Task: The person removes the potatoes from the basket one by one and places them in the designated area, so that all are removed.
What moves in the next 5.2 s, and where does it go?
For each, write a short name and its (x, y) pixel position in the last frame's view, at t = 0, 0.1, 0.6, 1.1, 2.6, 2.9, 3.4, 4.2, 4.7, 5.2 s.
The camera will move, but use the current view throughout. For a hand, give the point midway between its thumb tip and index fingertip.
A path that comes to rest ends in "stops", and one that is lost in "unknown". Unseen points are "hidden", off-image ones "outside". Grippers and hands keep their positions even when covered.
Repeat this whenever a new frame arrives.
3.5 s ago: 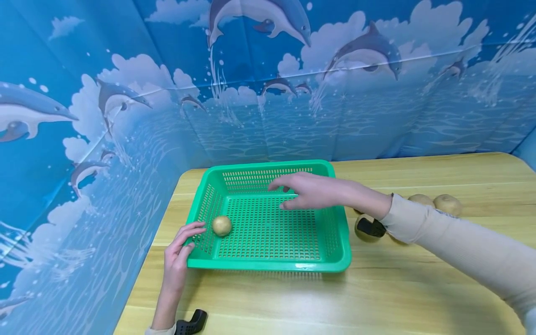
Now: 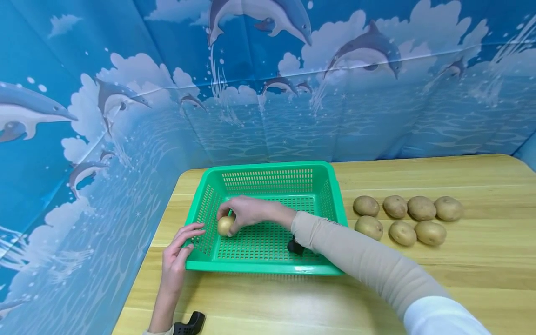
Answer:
yellow-brown potato: (226, 226) (226, 223) (224, 214) (225, 203) (236, 178) (244, 175) (261, 173) (313, 189) (336, 200) (352, 210)
right hand: (232, 229) (232, 227) (231, 217) (231, 206) (241, 180) (250, 177) (269, 175) (319, 191) (343, 202) (359, 211)

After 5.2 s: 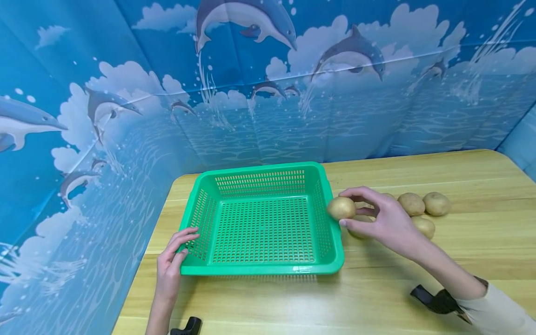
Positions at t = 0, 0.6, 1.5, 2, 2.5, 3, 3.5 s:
yellow-brown potato: (341, 208) (361, 218) (396, 228) (416, 229) (437, 229) (455, 227) (457, 229)
right hand: (348, 209) (368, 217) (403, 227) (422, 228) (444, 228) (465, 227) (462, 225)

